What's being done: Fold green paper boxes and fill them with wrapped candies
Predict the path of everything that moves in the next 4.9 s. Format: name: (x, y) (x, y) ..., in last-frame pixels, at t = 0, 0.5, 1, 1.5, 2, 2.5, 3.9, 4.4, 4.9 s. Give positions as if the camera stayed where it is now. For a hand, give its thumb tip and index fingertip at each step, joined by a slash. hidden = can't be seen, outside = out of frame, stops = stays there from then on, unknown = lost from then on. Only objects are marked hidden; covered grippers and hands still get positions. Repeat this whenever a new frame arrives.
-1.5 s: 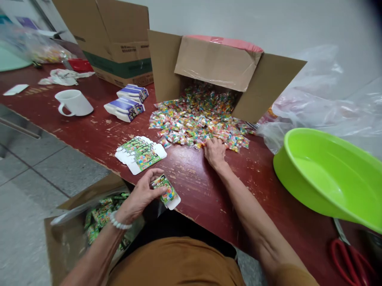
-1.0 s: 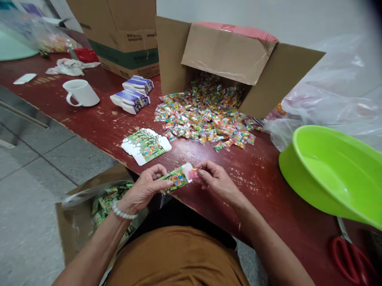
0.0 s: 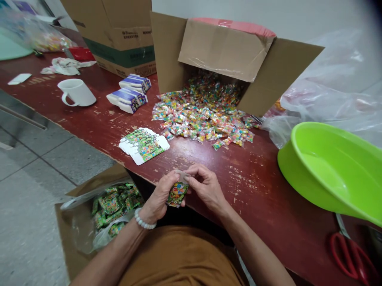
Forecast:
green printed paper box: (177, 193) (177, 192) (173, 192) (121, 197) hidden hidden hidden hidden hidden
green printed paper box: (150, 149) (150, 149) (150, 149) (150, 149) (150, 149) (151, 153) (175, 183) (175, 195) (175, 191)
left hand: (182, 173)/(188, 175) (174, 165)/(191, 168) (178, 172)/(183, 168) (118, 182)/(126, 178) (151, 154)/(146, 145) (152, 152)/(145, 156) (175, 184)/(167, 166) (178, 180)/(174, 178) (173, 168)/(189, 175)
right hand: (185, 177)/(184, 177) (181, 178)/(184, 180) (174, 203)/(173, 181) (158, 204)/(168, 166) (171, 187)/(167, 175) (171, 176)/(176, 162) (180, 176)/(185, 165) (180, 178)/(180, 176) (180, 175)/(179, 175)

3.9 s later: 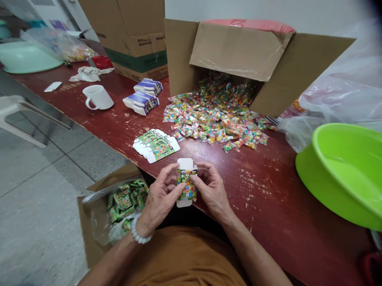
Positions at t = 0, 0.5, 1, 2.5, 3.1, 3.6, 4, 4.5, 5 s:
green printed paper box: (186, 184) (186, 196) (185, 192) (189, 179) (191, 183) (192, 183) (189, 184) (190, 187) (188, 189)
orange and green wrapped candy: hidden hidden hidden (225, 147) (203, 169) hidden hidden hidden hidden
left hand: (187, 185)/(178, 167) (190, 181)/(185, 179) (184, 168)/(199, 176) (194, 174)/(189, 166) (191, 191)/(187, 180) (197, 192)/(202, 169) (192, 166)/(200, 169) (194, 168)/(200, 170) (184, 163)/(201, 167)
right hand: (191, 177)/(196, 166) (191, 179)/(191, 177) (191, 176)/(190, 176) (225, 149)/(225, 142) (204, 169)/(205, 163) (202, 171)/(198, 174) (197, 173)/(198, 166) (196, 173)/(195, 171) (191, 175)/(194, 179)

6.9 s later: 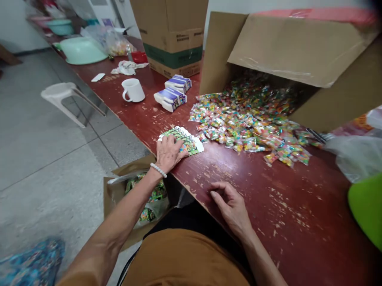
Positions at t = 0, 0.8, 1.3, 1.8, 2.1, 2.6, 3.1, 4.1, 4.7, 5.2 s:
green printed paper box: (188, 147) (197, 169) (209, 202) (209, 187) (215, 189) (214, 202) (207, 200) (211, 201) (201, 181) (205, 178)
orange and yellow wrapped candy: hidden hidden hidden hidden hidden hidden hidden hidden (240, 144) (228, 177)
left hand: (188, 153)/(182, 144) (196, 167)/(188, 166) (211, 222)/(220, 216) (225, 199)/(222, 195) (218, 191)/(205, 167) (218, 189)/(216, 185) (211, 176)/(222, 186) (222, 186)/(223, 179) (211, 179)/(201, 162) (204, 177)/(198, 165)
right hand: (214, 192)/(211, 188) (218, 176)/(219, 167) (214, 194)/(215, 166) (217, 183)/(213, 183) (222, 180)/(227, 167) (223, 183)/(223, 178) (220, 187)/(216, 189) (221, 188)/(217, 191) (243, 147)/(239, 148) (238, 177)/(234, 177)

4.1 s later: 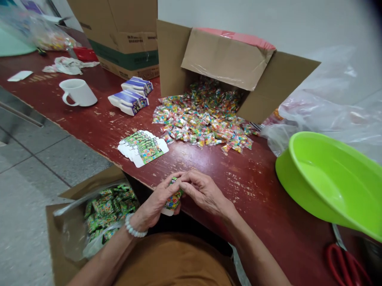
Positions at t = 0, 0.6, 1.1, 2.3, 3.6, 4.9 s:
green printed paper box: (173, 197) (164, 181) (169, 178) (177, 194) (172, 196) hidden
orange and yellow wrapped candy: hidden (201, 142) (188, 172) hidden hidden hidden
left hand: (182, 181)/(186, 175) (172, 177)/(164, 164) (168, 177)/(162, 167) (180, 174)/(188, 184) (179, 175)/(183, 176) (150, 158)/(144, 152)
right hand: (181, 183)/(179, 187) (204, 144)/(201, 145) (196, 170)/(194, 170) (188, 179)/(188, 172) (171, 206)/(175, 183) (172, 186)/(167, 178)

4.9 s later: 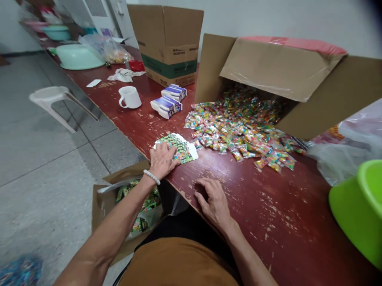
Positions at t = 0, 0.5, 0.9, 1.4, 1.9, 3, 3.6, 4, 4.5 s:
green printed paper box: (182, 154) (193, 191) (199, 200) (204, 187) (206, 200) (203, 196) (206, 200) stops
left hand: (180, 159)/(176, 153) (197, 195)/(194, 188) (206, 215)/(210, 216) (216, 198)/(211, 190) (206, 189)/(204, 181) (206, 175)/(217, 183) (210, 180)/(213, 204) (209, 182)/(216, 193) (209, 176)/(216, 178)
right hand: (199, 192)/(196, 183) (208, 180)/(207, 174) (206, 198)/(209, 170) (213, 185)/(212, 184) (220, 183)/(217, 189) (213, 186)/(208, 183) (213, 183)/(213, 188) (212, 187)/(210, 190) (215, 184)/(212, 191)

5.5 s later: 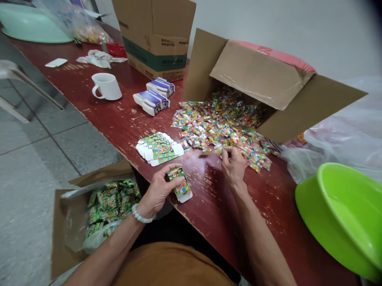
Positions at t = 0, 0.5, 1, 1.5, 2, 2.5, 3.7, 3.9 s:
green printed paper box: (180, 184) (201, 202) (200, 203) (197, 206) (196, 204) (190, 198) hidden hidden
green printed paper box: (164, 150) (164, 150) (164, 150) (164, 150) (164, 150) (164, 150) (163, 155) (169, 178)
yellow and pink wrapped candy: (220, 150) (214, 183) hidden hidden hidden hidden hidden hidden
multicoloured wrapped candy: (207, 151) (198, 158) stops
left hand: (187, 177)/(180, 167) (201, 215)/(198, 194) (208, 209)/(210, 194) (205, 186)/(208, 193) (196, 178)/(208, 184) (190, 174)/(200, 182) (161, 155)/(153, 158) (172, 183)/(173, 178)
right hand: (224, 151)/(221, 155) (223, 180)/(220, 183) (215, 188)/(209, 190) (207, 192)/(205, 190) (203, 187)/(201, 190) (184, 212)/(190, 181) (177, 156)/(181, 147) (178, 167)/(178, 160)

